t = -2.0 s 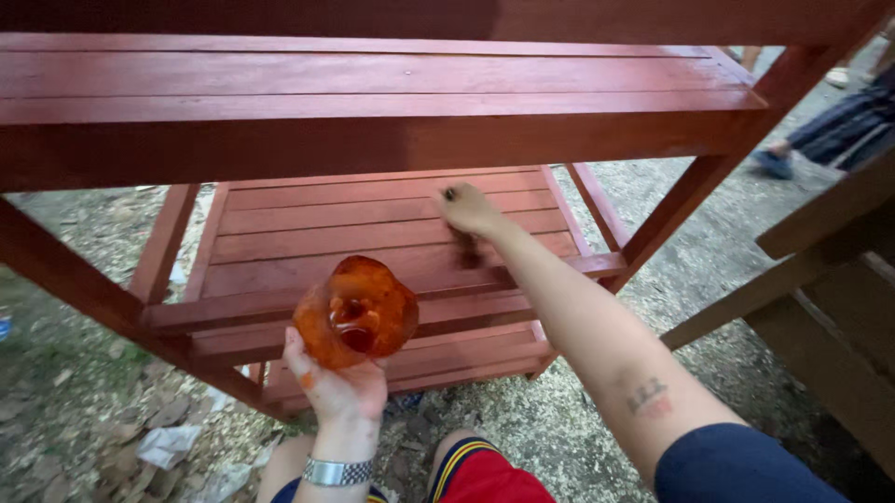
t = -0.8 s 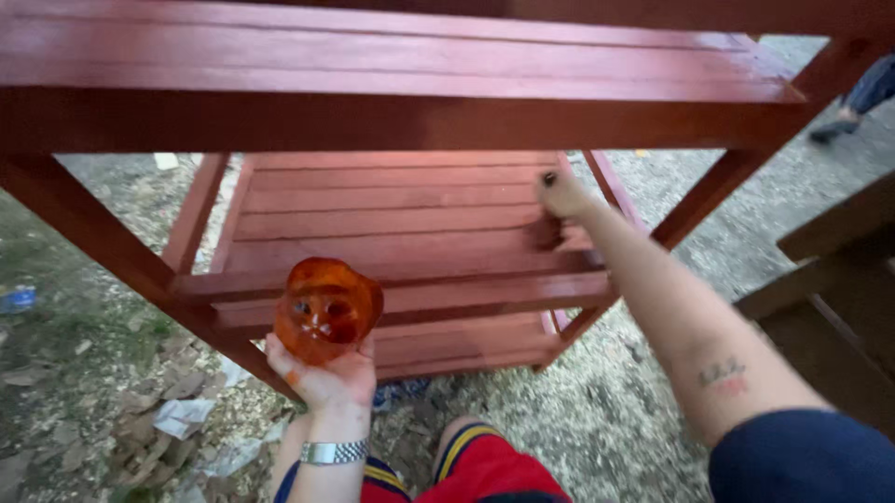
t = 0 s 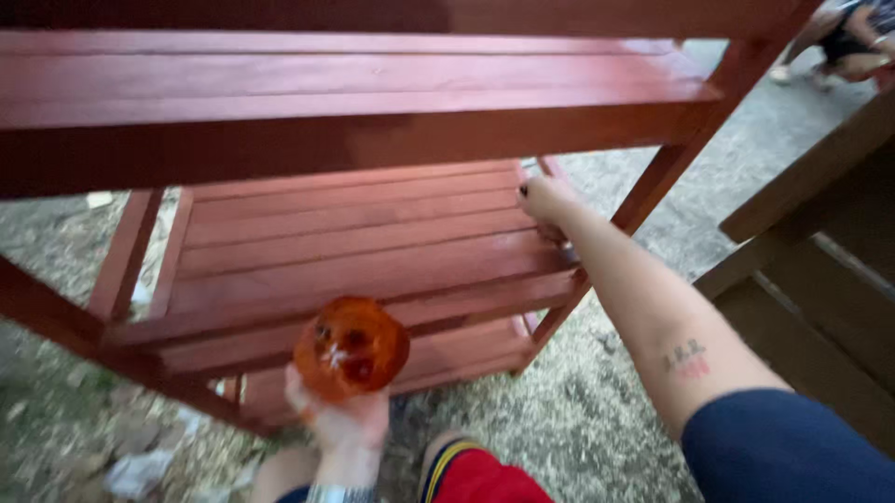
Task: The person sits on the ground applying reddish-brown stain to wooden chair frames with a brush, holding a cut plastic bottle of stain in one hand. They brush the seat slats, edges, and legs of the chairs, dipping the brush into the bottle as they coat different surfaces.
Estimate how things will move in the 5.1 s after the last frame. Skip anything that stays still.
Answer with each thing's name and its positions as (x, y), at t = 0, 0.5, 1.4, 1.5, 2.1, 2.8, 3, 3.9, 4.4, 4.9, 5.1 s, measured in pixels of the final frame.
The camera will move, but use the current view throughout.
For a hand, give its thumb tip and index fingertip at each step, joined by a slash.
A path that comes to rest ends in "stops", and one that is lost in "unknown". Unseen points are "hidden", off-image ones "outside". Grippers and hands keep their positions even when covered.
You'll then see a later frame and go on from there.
cut plastic bottle of stain: (351, 348) (299, 325) (284, 302) (286, 307) (285, 310) (261, 340) (247, 337) (266, 366) (296, 371) (298, 329) (295, 314)
paintbrush with yellow and black handle: (547, 224) (401, 217) (477, 206) (541, 227) (390, 210) (359, 213) (325, 187) (350, 408) (323, 413) (371, 285) (376, 236)
left hand: (286, 369)/(314, 323) (225, 357)/(261, 304) (214, 336)/(252, 290) (217, 340)/(255, 291) (218, 345)/(254, 299) (191, 383)/(223, 325) (180, 377)/(217, 322) (204, 375)/(245, 328) (232, 378)/(281, 330) (240, 354)/(276, 314) (240, 348)/(275, 317)
right hand: (512, 198)/(514, 199) (391, 178)/(395, 186) (456, 179)/(465, 189) (500, 203)/(501, 201) (381, 173)/(389, 183) (326, 178)/(337, 181) (326, 145)/(326, 161) (384, 500)/(381, 469) (327, 440)/(304, 431) (424, 231)/(397, 259) (436, 192)/(410, 207)

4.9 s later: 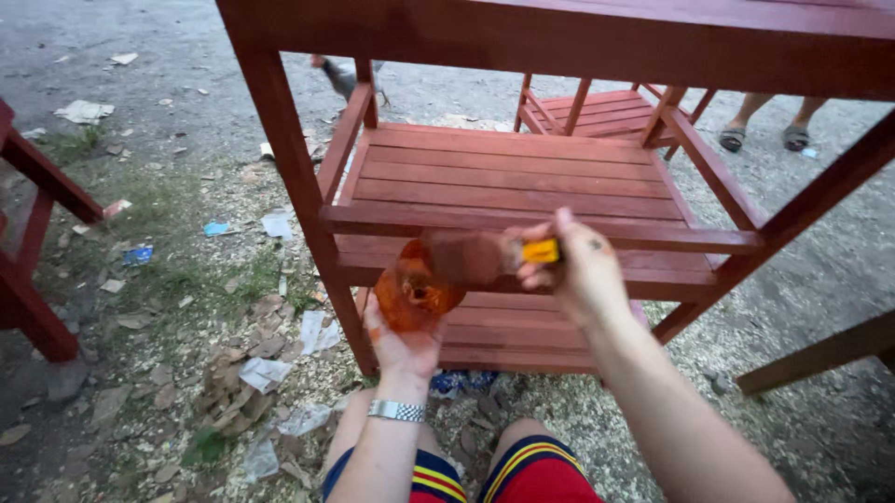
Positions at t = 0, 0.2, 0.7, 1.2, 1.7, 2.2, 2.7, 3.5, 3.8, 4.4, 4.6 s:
cut plastic bottle of stain: (418, 288) (416, 276) (374, 303) (346, 310) (342, 308) (358, 311) (379, 313) (361, 306) (365, 306) (358, 313) (379, 303)
paintbrush with yellow and black handle: (501, 254) (508, 215) (397, 164) (408, 190) (422, 194) (423, 195) (535, 202) (490, 196) (580, 193) (457, 188) (567, 194)
left hand: (370, 296)/(401, 271) (368, 293)/(397, 276) (329, 323)/(356, 301) (300, 335)/(328, 309) (297, 335)/(322, 305) (311, 335)/(334, 306) (334, 334)/(359, 306) (310, 331)/(332, 295) (316, 330)/(340, 295) (312, 340)/(333, 303) (332, 330)/(355, 295)
right hand: (564, 212)/(531, 235) (576, 181)/(548, 191) (414, 143)/(405, 147) (405, 171)/(408, 181) (422, 174)/(423, 179) (396, 162)/(401, 166) (531, 168)/(530, 174) (491, 170)/(486, 170) (547, 166)/(542, 164) (460, 159)/(455, 155) (549, 163)/(545, 164)

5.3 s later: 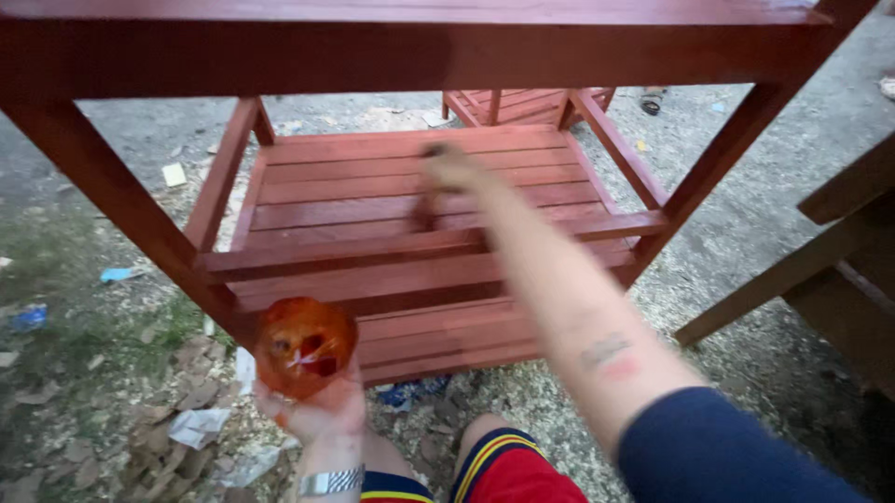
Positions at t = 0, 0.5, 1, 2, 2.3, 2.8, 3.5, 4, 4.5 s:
cut plastic bottle of stain: (305, 347) (345, 341) (322, 343) (332, 315) (370, 305) (316, 338) (306, 346) (373, 349) (413, 375)
paintbrush with yellow and black handle: (428, 196) (529, 206) (433, 192) (461, 172) (636, 177) (490, 242) (544, 249) (592, 319) (455, 403)
left hand: (255, 380)/(277, 331) (297, 372)/(319, 329) (268, 381)/(295, 332) (272, 349)/(300, 303) (315, 331)/(346, 292) (262, 370)/(283, 322) (253, 378)/(280, 329) (315, 353)/(354, 309) (366, 371)/(401, 341)
right hand: (415, 165)/(409, 160) (496, 182)/(494, 180) (423, 153)/(426, 159) (477, 134)/(479, 138) (652, 139)/(650, 138) (448, 277)/(451, 277) (544, 279)/(540, 281) (634, 325)/(635, 321) (450, 416)/(446, 405)

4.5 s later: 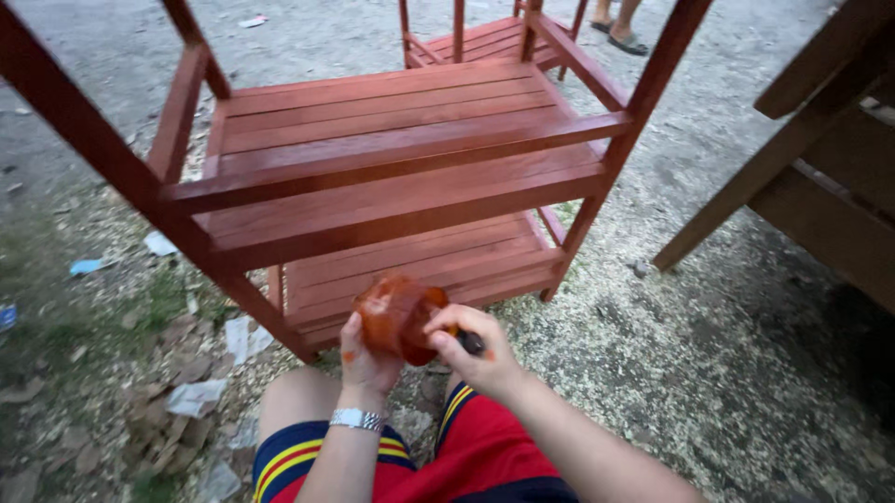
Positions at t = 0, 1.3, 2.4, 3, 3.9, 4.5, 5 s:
cut plastic bottle of stain: (399, 317) (492, 294) (471, 333) (456, 344) (450, 327) stops
paintbrush with yellow and black handle: (439, 330) (563, 299) (576, 278) (593, 256) (554, 273) (561, 257) (561, 266)
left hand: (350, 315)/(384, 287) (459, 291)/(484, 274) (440, 346)/(455, 328) (423, 359)/(437, 336) (416, 347)/(432, 322) stops
right hand: (436, 342)/(430, 333) (584, 307)/(580, 316) (579, 297)/(577, 299) (591, 275)/(589, 275) (554, 279)/(555, 281) (560, 260)/(552, 258) (558, 272)/(553, 267)

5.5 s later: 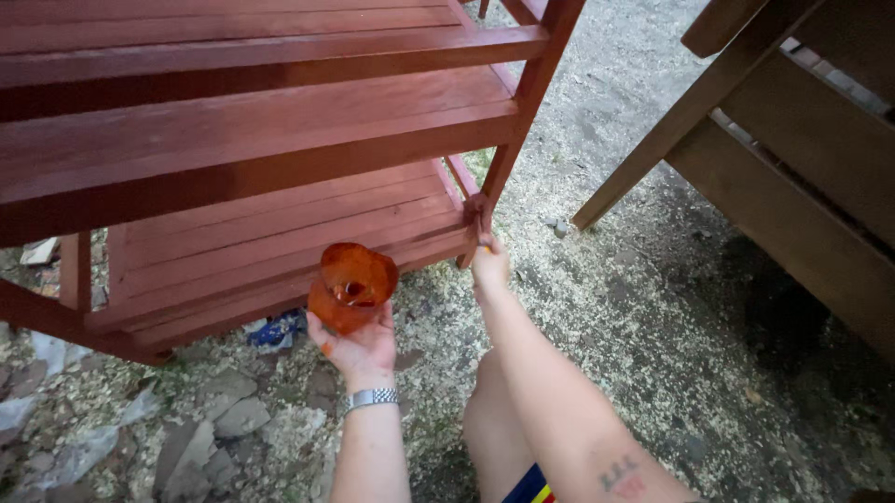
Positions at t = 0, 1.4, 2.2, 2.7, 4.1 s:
cut plastic bottle of stain: (351, 288) (287, 308) (254, 342) (267, 296) (323, 289)
paintbrush with yellow and black handle: (482, 226) (390, 257) (456, 257) (459, 225) (368, 304)
left hand: (307, 316)/(332, 285) (248, 348)/(269, 310) (204, 388)/(224, 341) (201, 326)/(240, 287) (278, 278)/(311, 261)
right hand: (485, 231)/(483, 220) (407, 272)/(406, 263) (465, 274)/(468, 267) (463, 238)/(463, 239) (409, 332)/(379, 315)

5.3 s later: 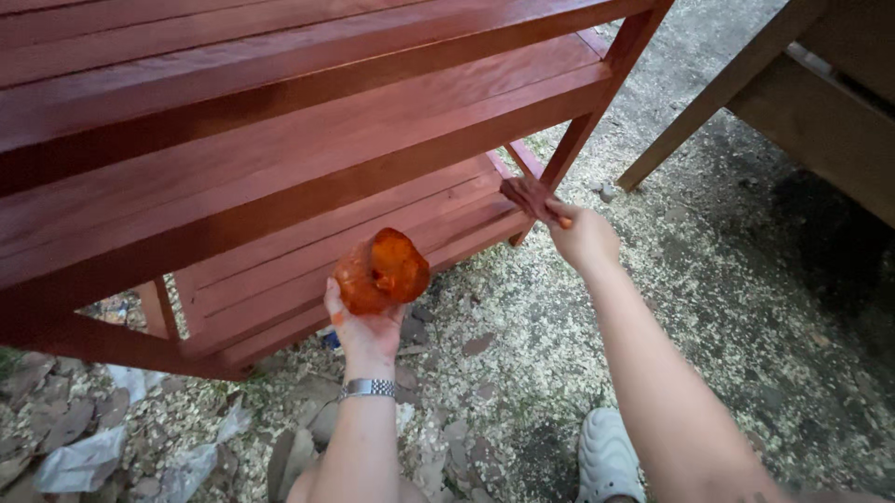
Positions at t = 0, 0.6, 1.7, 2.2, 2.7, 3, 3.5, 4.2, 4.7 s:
cut plastic bottle of stain: (380, 271) (384, 285) (393, 285) (395, 283) (394, 279) (381, 280) (296, 283) (272, 284) (246, 295)
paintbrush with yellow and black handle: (540, 205) (545, 202) (498, 267) (515, 255) (563, 192) (549, 200) (382, 309) (394, 267) (342, 301)
left hand: (329, 282)/(354, 260) (329, 297)/(354, 267) (343, 292)/(367, 264) (345, 289)/(371, 260) (342, 288)/(366, 260) (327, 295)/(351, 261) (238, 314)/(263, 270) (209, 323)/(232, 275) (187, 333)/(214, 286)
right hand: (550, 225)/(549, 208) (553, 222)/(557, 224) (516, 289)/(515, 277) (526, 264)/(528, 253) (562, 202)/(563, 206) (548, 197)/(560, 205) (419, 322)/(414, 312) (426, 286)/(423, 280) (375, 316)/(373, 308)

